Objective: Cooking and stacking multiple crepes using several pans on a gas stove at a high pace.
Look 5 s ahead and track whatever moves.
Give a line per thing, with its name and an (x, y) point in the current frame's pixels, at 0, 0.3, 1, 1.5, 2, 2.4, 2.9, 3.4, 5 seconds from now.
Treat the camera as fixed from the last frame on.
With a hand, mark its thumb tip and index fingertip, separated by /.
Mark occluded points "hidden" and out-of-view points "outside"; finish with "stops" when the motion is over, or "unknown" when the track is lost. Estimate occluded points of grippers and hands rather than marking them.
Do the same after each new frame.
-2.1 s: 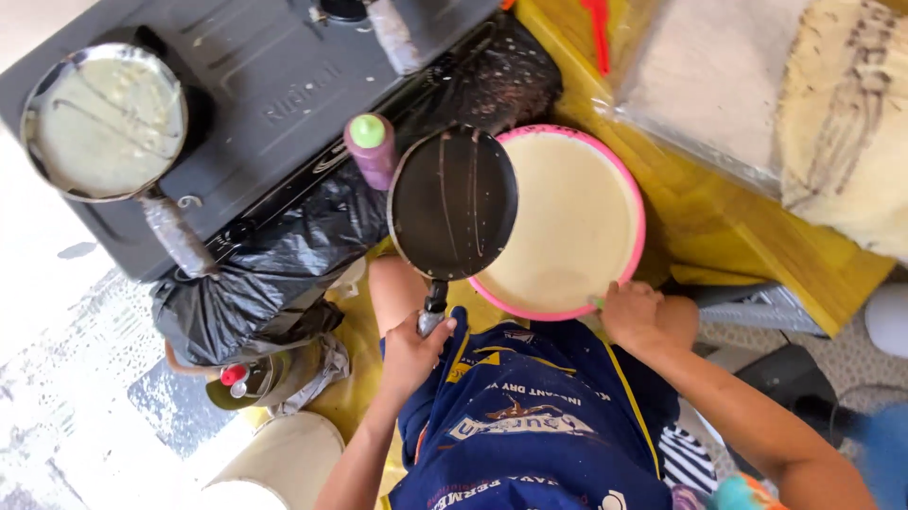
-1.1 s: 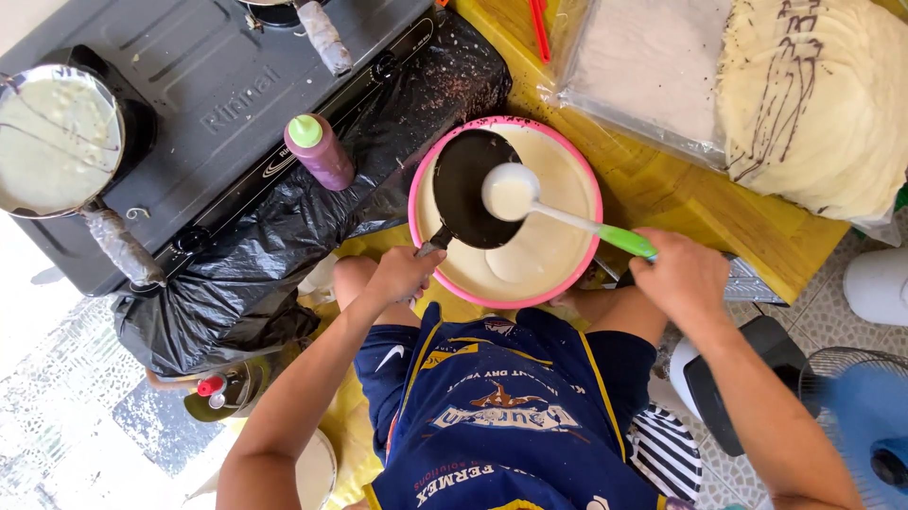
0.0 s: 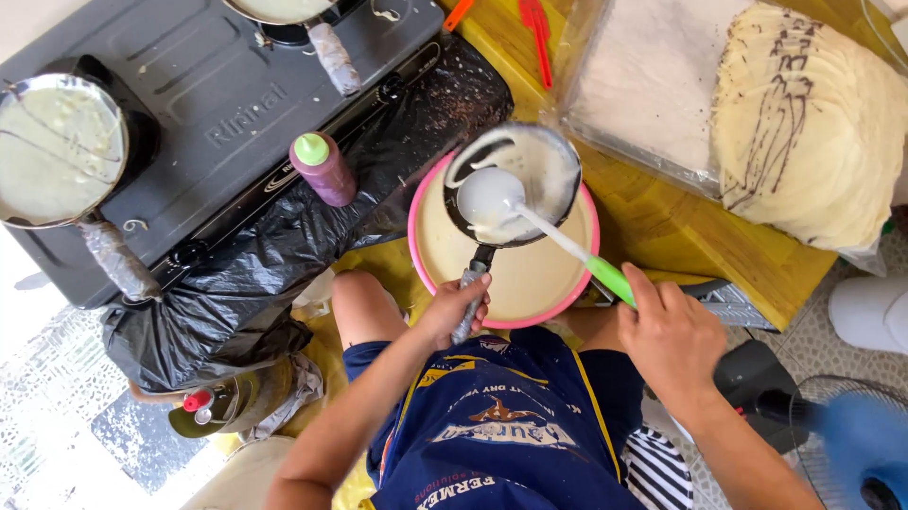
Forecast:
small black frying pan with wrapped handle: (512, 184) (513, 233) (547, 227) (562, 233) (562, 232) (520, 228) (497, 174) (481, 167) outside
small black frying pan with wrapped handle: (54, 150) (54, 150) (54, 150) (54, 150) (54, 150) (54, 150) (54, 150) (54, 150) outside
ladle with green handle: (556, 237) (573, 236) (626, 238) (629, 229) (587, 243) (616, 228) (607, 281) (578, 287) hidden
thin crepe with chocolate lines: (54, 150) (54, 150) (54, 150) (54, 150) (54, 150) (54, 150) (54, 150) (54, 150) outside
thin crepe with chocolate lines: hidden hidden hidden hidden hidden hidden (497, 174) (481, 167) outside
left hand: (485, 275)/(482, 298) (486, 276)/(471, 295) (510, 336)/(504, 344) (518, 346)/(511, 354) (511, 341)/(499, 353) (458, 305)/(435, 320) (450, 304)/(438, 299) (457, 304)/(451, 300) (83, 321)/(119, 337)
right hand: (644, 296)/(631, 266) (629, 296)/(634, 268) (677, 309)/(686, 274) (672, 300)/(682, 264) (661, 303)/(652, 270) (639, 295)/(655, 272) (629, 330)/(640, 316) (609, 338)/(616, 313) (106, 195)/(105, 208)

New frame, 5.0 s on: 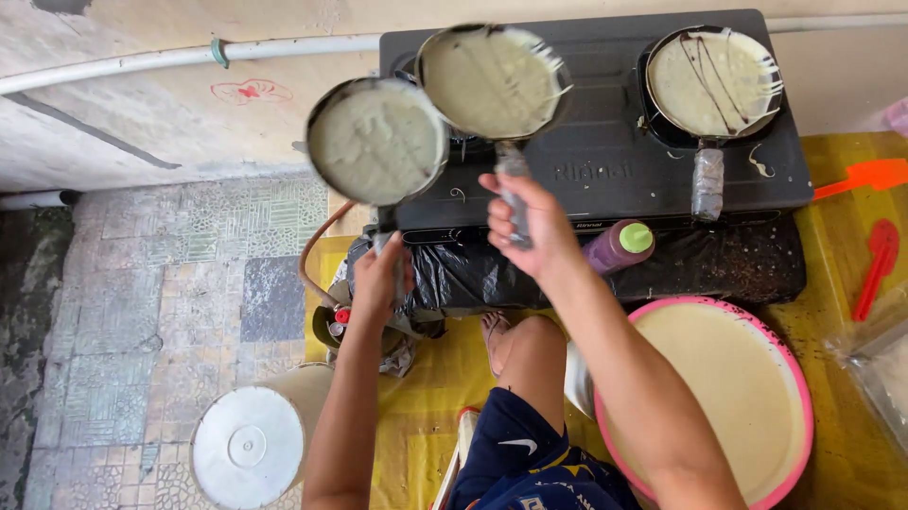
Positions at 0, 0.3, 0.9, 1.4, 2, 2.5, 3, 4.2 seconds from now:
small black frying pan with wrapped handle: (376, 140) (491, 100) hidden hidden hidden hidden hidden (437, 108)
small black frying pan with wrapped handle: (491, 82) (827, 201) outside outside outside outside outside (907, 193)
thin crepe with chocolate lines: (491, 82) (828, 199) outside outside outside outside outside outside
thin crepe with chocolate lines: (376, 140) (491, 100) hidden hidden hidden hidden hidden (437, 108)
left hand: (394, 233)/(400, 257) (492, 177)/(492, 201) unknown
right hand: (503, 173)/(485, 177) (831, 370)/(822, 406) outside outside outside/(845, 446) outside outside (843, 468)/(859, 442)

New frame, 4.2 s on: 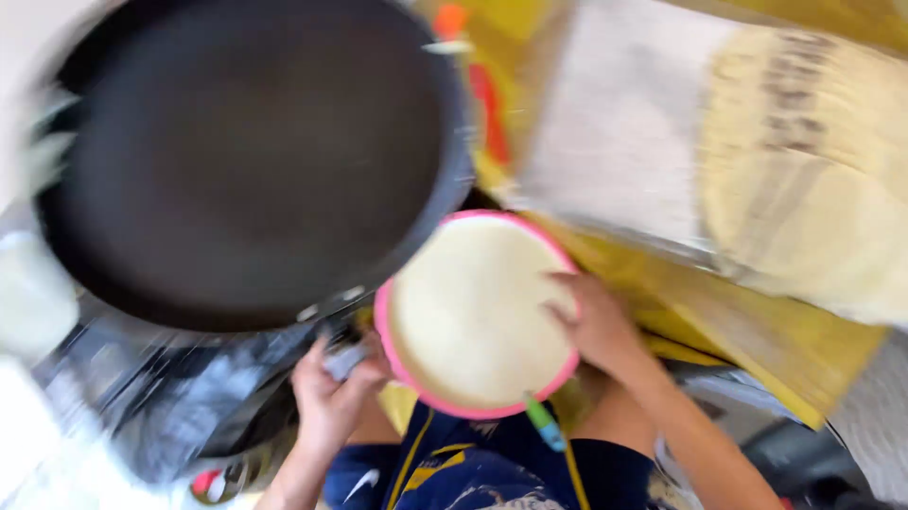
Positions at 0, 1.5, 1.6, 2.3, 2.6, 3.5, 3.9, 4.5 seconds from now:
small black frying pan with wrapped handle: (255, 153) (440, 347) (368, 327) (331, 318) (421, 321) (446, 304) (421, 302) (490, 300)
ladle with green handle: (541, 418) (541, 418) (541, 418) (548, 399) (551, 392) (507, 399) (481, 395) (495, 448)
squeeze bottle with green cap: hidden (553, 391) (480, 334) (278, 281) stops
left hand: (386, 367)/(370, 347) (430, 483)/(432, 487) (385, 481)/(383, 484) (364, 456)/(337, 454) (421, 437)/(397, 454) (418, 383)/(416, 404) (407, 393)/(420, 416) (466, 389)/(472, 413)
right hand: (551, 312)/(550, 280) (525, 392)/(555, 328) (468, 344)/(483, 264) (512, 376)/(527, 340) (580, 374)/(583, 378) (618, 399)/(606, 364) (608, 384)/(585, 357) (617, 444)/(594, 417)

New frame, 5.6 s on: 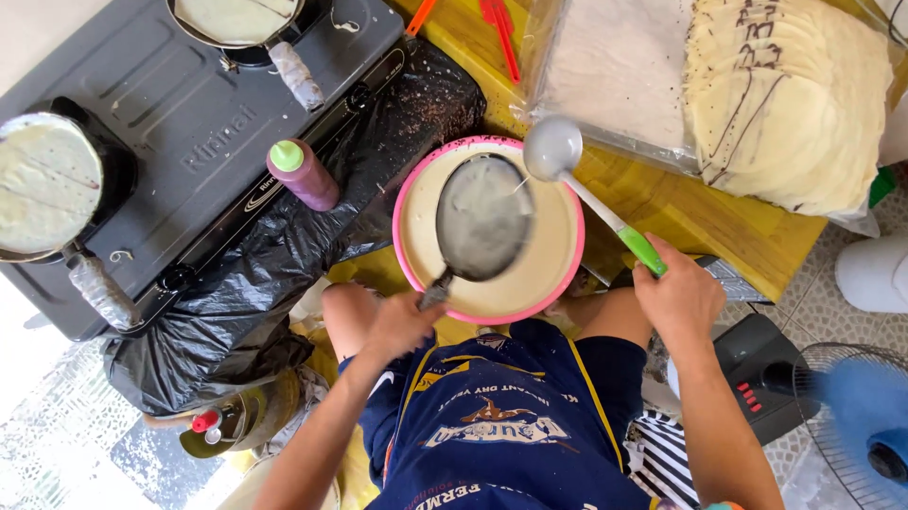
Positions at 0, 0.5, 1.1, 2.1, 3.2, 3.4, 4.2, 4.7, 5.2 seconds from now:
small black frying pan with wrapped handle: (484, 217) (474, 219) (439, 188) outside (241, 48) stops
small black frying pan with wrapped handle: (236, 10) (236, 10) (236, 10) outside (813, 120) (607, 74) (195, 300) (530, 268) (470, 235)
ladle with green handle: (600, 210) (566, 271) (552, 294) (568, 311) stops
squeeze bottle with green cap: (302, 174) (302, 174) (302, 174) (302, 174) (302, 174) (302, 174) (376, 206) (574, 254) (595, 246)
thin crepe with chocolate lines: (236, 10) (236, 10) (236, 10) outside (737, 138) stops
left hand: (444, 307)/(431, 313) (387, 293)/(386, 301) (428, 296)/(421, 306) (297, 75)/(315, 94) (486, 285)/(482, 268) (545, 282)/(522, 237) (312, 408)/(303, 428) (509, 370)/(490, 379) (464, 352)/(460, 359)
right hand: (644, 270)/(651, 240) (599, 298)/(591, 281) (548, 309)/(560, 287) (581, 122)/(550, 127) (718, 246)/(756, 235) (597, 247)/(571, 241) (346, 217)/(388, 177) (577, 297)/(596, 254) (562, 255)/(586, 210)

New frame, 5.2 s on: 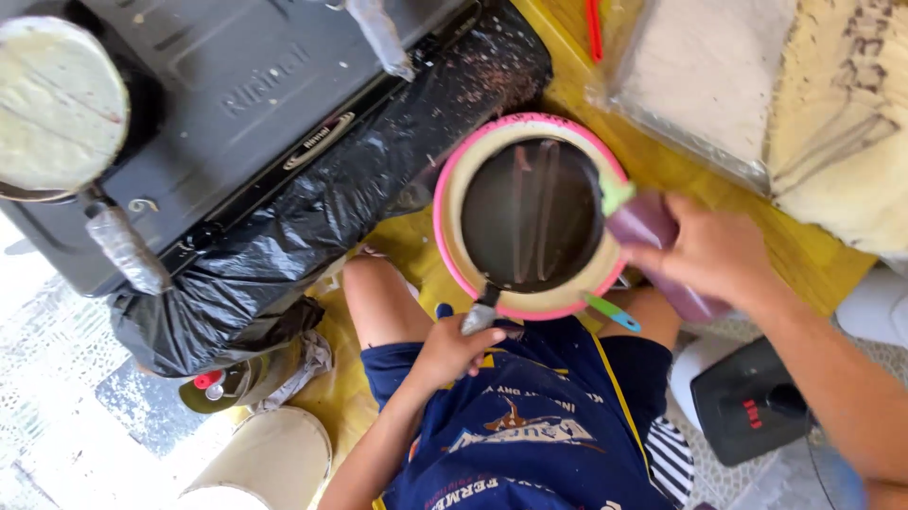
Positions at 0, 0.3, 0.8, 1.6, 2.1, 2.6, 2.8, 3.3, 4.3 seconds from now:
small black frying pan with wrapped handle: (531, 215) (185, 245) (421, 209) (509, 188) (509, 176) (511, 174) (532, 154) (557, 226) (597, 216)
ladle with green handle: (607, 309) (607, 309) (607, 309) (664, 239) (602, 229) (621, 215) (623, 246) (610, 236) (630, 229)
squeeze bottle with green cap: (661, 252) (398, 147) (351, 139) stops
left hand: (495, 334)/(487, 339) (338, 361)/(327, 364) (418, 345)/(409, 348) (453, 264)/(414, 267) (471, 245)/(457, 268) (485, 281)/(487, 298) (515, 284)/(512, 292) (519, 276)/(495, 291) (531, 327)/(517, 329)
right hand: (625, 255)/(660, 210) (391, 177)/(411, 121) (557, 273)/(564, 253) (713, 270)/(716, 259) (665, 283)/(657, 251) (689, 283)/(679, 250) (715, 325)/(704, 290) (659, 303)/(668, 271) (691, 308)/(686, 274)

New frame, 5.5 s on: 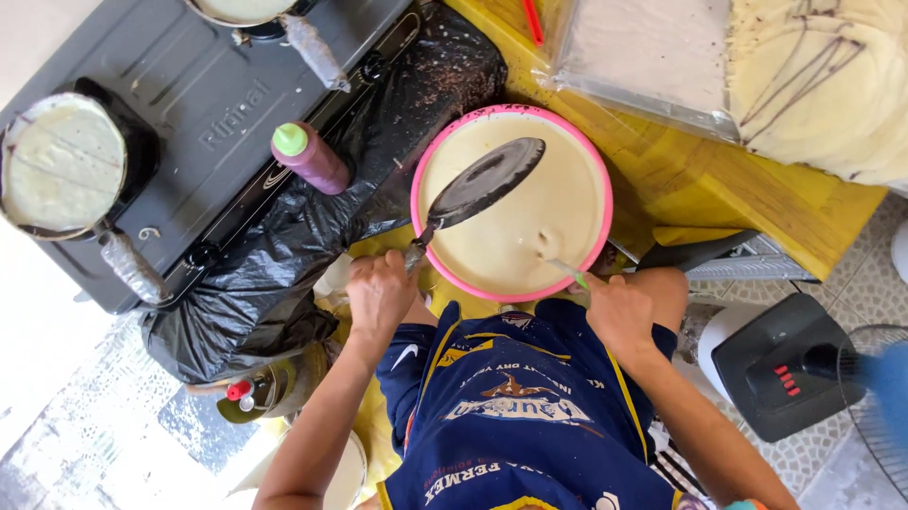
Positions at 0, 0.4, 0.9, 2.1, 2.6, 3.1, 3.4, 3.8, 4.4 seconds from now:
small black frying pan with wrapped handle: (62, 164) (62, 164) (90, 172) (874, 8) outside outside outside (197, 283) (459, 247)
small black frying pan with wrapped handle: (487, 181) (474, 177) (506, 168) hidden hidden (66, 209) stops
ladle with green handle: (565, 268) (575, 287) hidden (578, 331) stops
squeeze bottle with green cap: (311, 159) (311, 159) (311, 159) (311, 159) (311, 159) (311, 159) (311, 159) (311, 159) (518, 294)
thin crepe with chocolate lines: (62, 164) (62, 164) (82, 175) (880, 0) (780, 9) outside stops
left hand: (427, 259)/(395, 270) (448, 278)/(430, 284) (461, 290)/(450, 293) unknown
right hand: (596, 295)/(586, 275) (578, 310)/(583, 284) (94, 277)/(96, 286) (831, 117)/(857, 87) (858, 60)/(894, 15) outside (598, 136)/(589, 146) (354, 231)/(379, 165) (530, 313)/(509, 254)

